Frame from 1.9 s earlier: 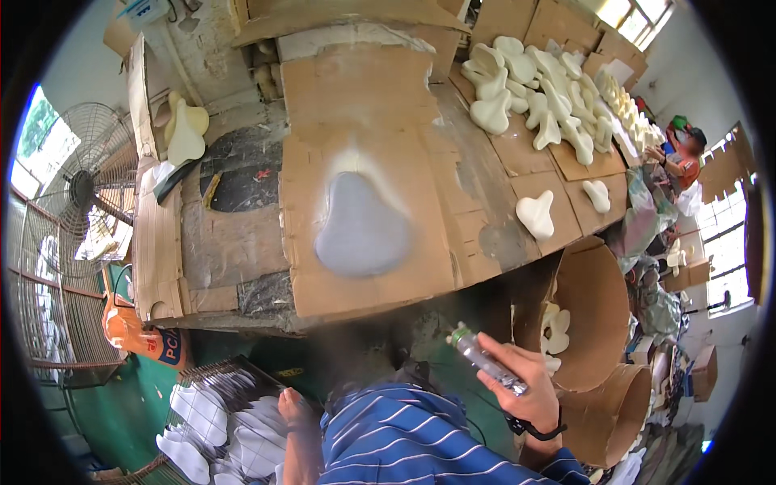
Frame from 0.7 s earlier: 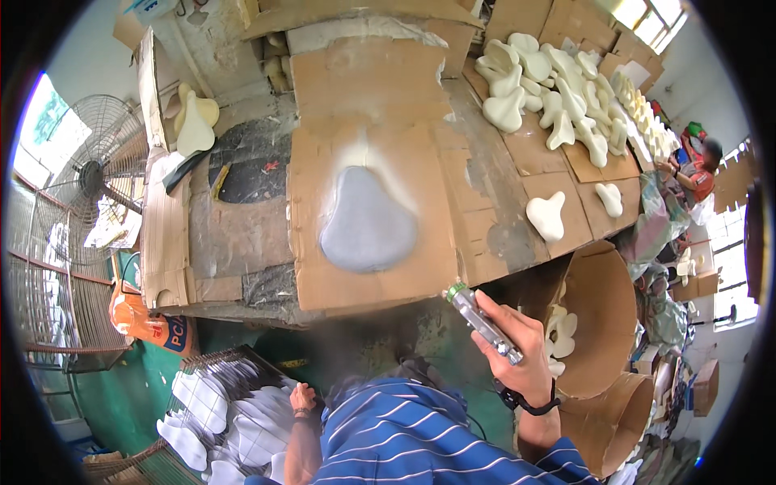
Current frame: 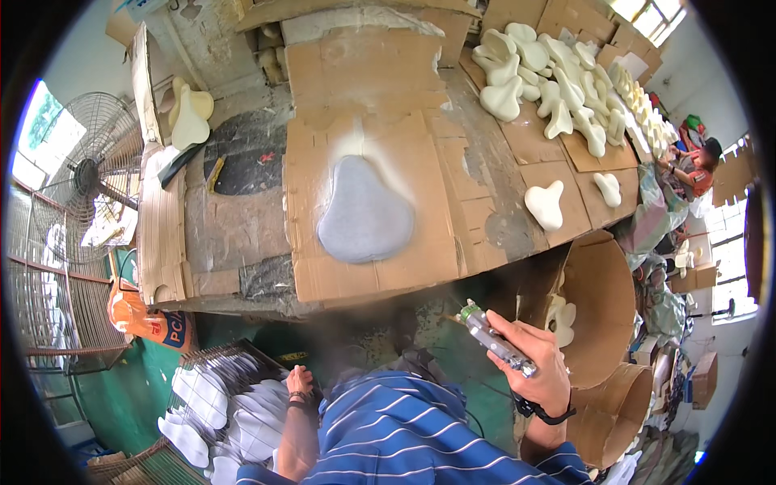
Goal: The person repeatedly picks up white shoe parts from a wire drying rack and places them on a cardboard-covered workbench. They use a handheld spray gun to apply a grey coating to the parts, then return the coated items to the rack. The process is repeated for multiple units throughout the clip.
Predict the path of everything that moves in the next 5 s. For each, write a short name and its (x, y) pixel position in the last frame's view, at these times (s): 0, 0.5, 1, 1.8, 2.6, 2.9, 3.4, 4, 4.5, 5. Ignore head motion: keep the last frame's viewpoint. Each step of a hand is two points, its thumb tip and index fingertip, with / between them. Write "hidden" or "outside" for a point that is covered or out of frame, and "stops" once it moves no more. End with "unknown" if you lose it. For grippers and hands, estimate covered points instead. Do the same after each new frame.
metal spray gun: (495, 339) (508, 339) (504, 336) (493, 357) (508, 333) (498, 336) (432, 350) (312, 395) (286, 401) (303, 404)
grey saddle-shaped fabric piece: (364, 216) (364, 216) (364, 216) (364, 216) (370, 204) (365, 159) (203, 329) (197, 450) (251, 428) (245, 432)
left hand: (295, 363)/(304, 367) (300, 367)/(309, 373) (299, 363)/(307, 367) (313, 306)/(311, 305) (328, 236)/(325, 233) (310, 169)/(309, 162) (214, 345)/(208, 337) (222, 459)/(207, 451) (285, 428)/(292, 421) (267, 429)/(271, 414)
right hand: (498, 352)/(495, 309) (507, 354)/(510, 310) (500, 354)/(504, 311) (500, 371)/(496, 329) (500, 347)/(507, 311) (490, 352)/(494, 315) (434, 366)/(421, 335) (317, 402)/(297, 383) (294, 407)/(274, 392) (311, 413)/(290, 393)

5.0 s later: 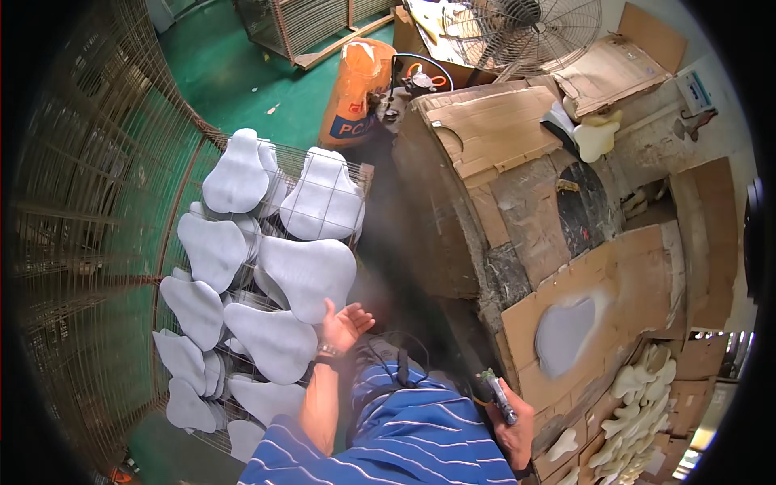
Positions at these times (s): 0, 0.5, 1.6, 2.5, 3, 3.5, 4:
metal spray gun: (498, 396) (499, 410) (498, 418) (575, 464) (572, 461) (556, 463) (575, 460)
grey saddle-shaped fabric piece: (309, 273) (313, 273) (333, 277) stops
left hand: (326, 299)/(356, 305) (324, 263)/(314, 252) (311, 242)/(301, 229) (382, 313)/(384, 315) (515, 343)/(520, 338) (539, 360)/(545, 361) (535, 360)/(559, 352)
right hand: (491, 406)/(500, 380) (490, 418)/(504, 394) (489, 426)/(505, 405) (562, 466)/(585, 456) (562, 463)/(584, 452) (548, 464)/(566, 456) (564, 465)/(589, 451)

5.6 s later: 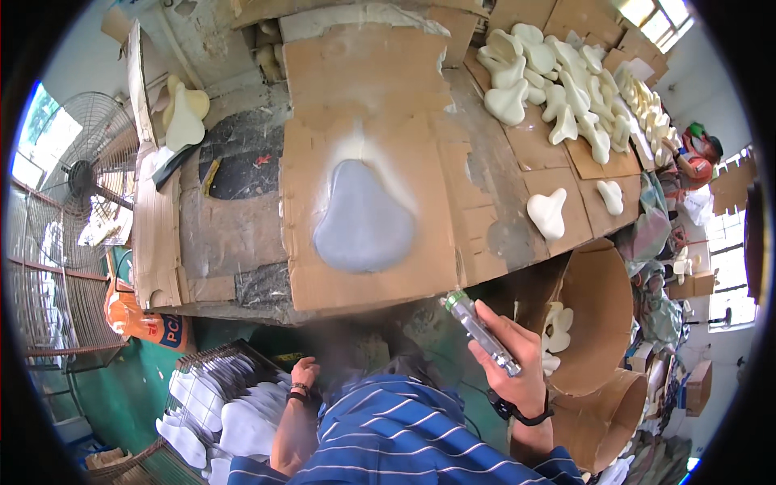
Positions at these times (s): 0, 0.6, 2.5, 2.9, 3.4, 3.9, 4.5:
metal spray gun: (481, 332) (497, 339) (507, 306) (447, 316) (321, 342) (248, 360) (235, 374)
grey saddle-shaped fabric piece: (363, 223) (363, 223) (362, 224) (298, 199) (204, 352) (166, 385) (196, 401)
left hand: (314, 368)/(313, 360) (311, 370)/(313, 363) (325, 250)/(316, 242) (263, 218)/(262, 189) (190, 375)/(179, 358) (174, 417)/(170, 407) (202, 438)/(208, 446)
right hand: (477, 350)/(480, 304) (490, 357)/(495, 311) (503, 324)/(505, 285) (440, 329)/(437, 293) (328, 353)/(305, 324) (255, 372)/(239, 349) (243, 383)/(233, 374)

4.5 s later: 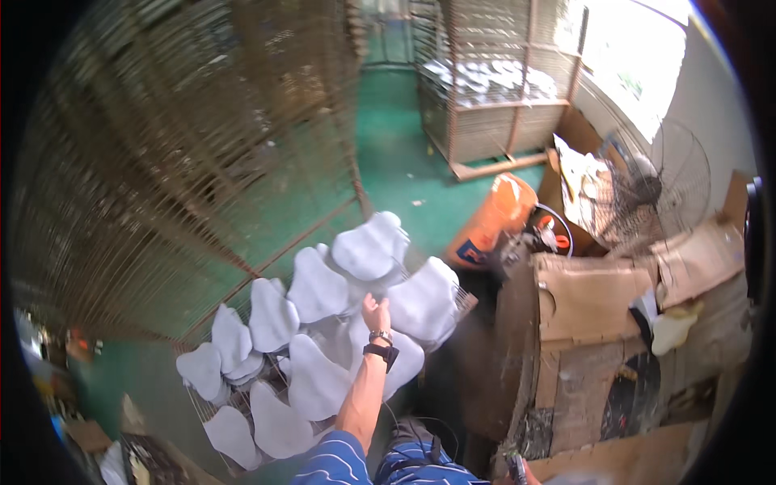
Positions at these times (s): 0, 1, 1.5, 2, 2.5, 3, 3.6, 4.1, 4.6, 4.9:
metal spray gun: (517, 469) outside outside outside hidden hidden hidden hidden hidden hidden
wire grid shelf: (230, 206) (262, 248) (355, 360) (444, 392) stops
left hand: (387, 296)/(371, 291) (274, 255)/(249, 235) (408, 403)/(405, 384) (415, 427)/(416, 425) (445, 423)/(450, 418) (433, 423)/(437, 418) (456, 433)/(458, 426) (440, 434)/(439, 433) (450, 430)/(451, 426) (445, 431)/(449, 426)
right hand: (510, 479)/(514, 461) outside/(509, 475) outside outside unknown

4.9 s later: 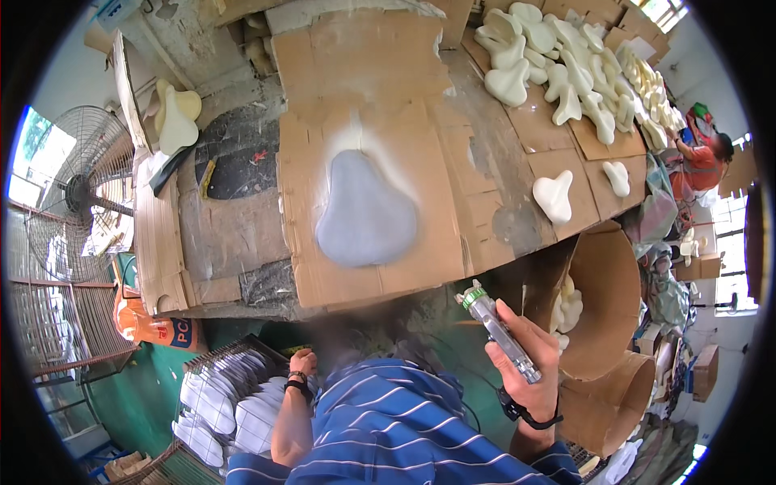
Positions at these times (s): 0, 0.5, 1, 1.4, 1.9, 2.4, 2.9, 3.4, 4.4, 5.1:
metal spray gun: (498, 332) (504, 343) (502, 366) (521, 353) (522, 336) (514, 320) (481, 323) (386, 349) (272, 390) (297, 382)
grey saddle-shaped fabric piece: (365, 215) (365, 215) (365, 215) (365, 215) (365, 215) (362, 171) (288, 168) (237, 392) (183, 438) (195, 442)
left hand: (314, 354)/(313, 348) (315, 354)/(314, 348) (309, 337)/(307, 332) (323, 268)/(318, 262) (330, 256)/(322, 244) (323, 171)/(323, 168) (235, 242)/(232, 214) (236, 401)/(223, 397) (195, 464)/(193, 451) outside
right hand: (488, 347)/(499, 303) (497, 361)/(502, 317) (511, 377)/(501, 335) (514, 371)/(517, 335) (523, 360)/(524, 310) (508, 335)/(513, 298) (480, 337)/(474, 303) (394, 360)/(370, 337) (281, 402)/(266, 383) (311, 393)/(285, 370)

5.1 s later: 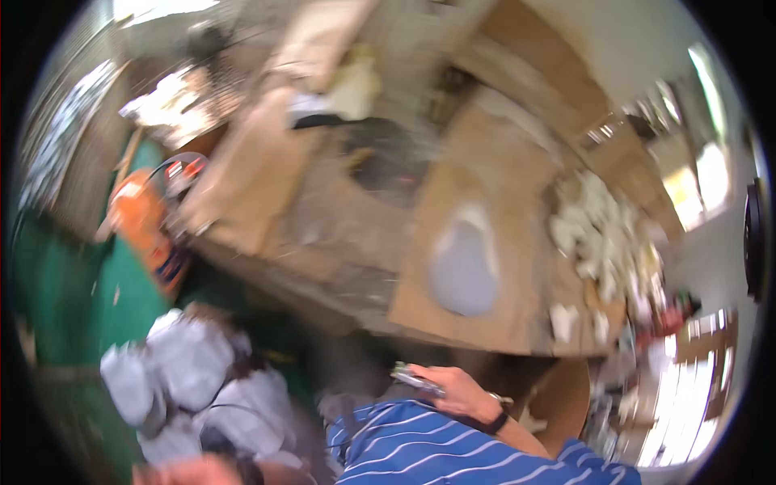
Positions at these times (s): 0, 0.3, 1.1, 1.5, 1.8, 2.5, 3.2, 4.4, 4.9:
metal spray gun: (416, 381) (470, 378) (554, 377) (570, 378) (575, 371) (566, 390) (568, 378) (573, 385) (567, 393)
right hand: (425, 394)/(411, 367) (469, 390)/(469, 363) (546, 387)/(558, 361) (564, 390)/(576, 361) (567, 380)/(579, 355) (561, 399)/(569, 375) (561, 385)/(572, 362) (565, 396)/(576, 371) (561, 403)/(570, 379)

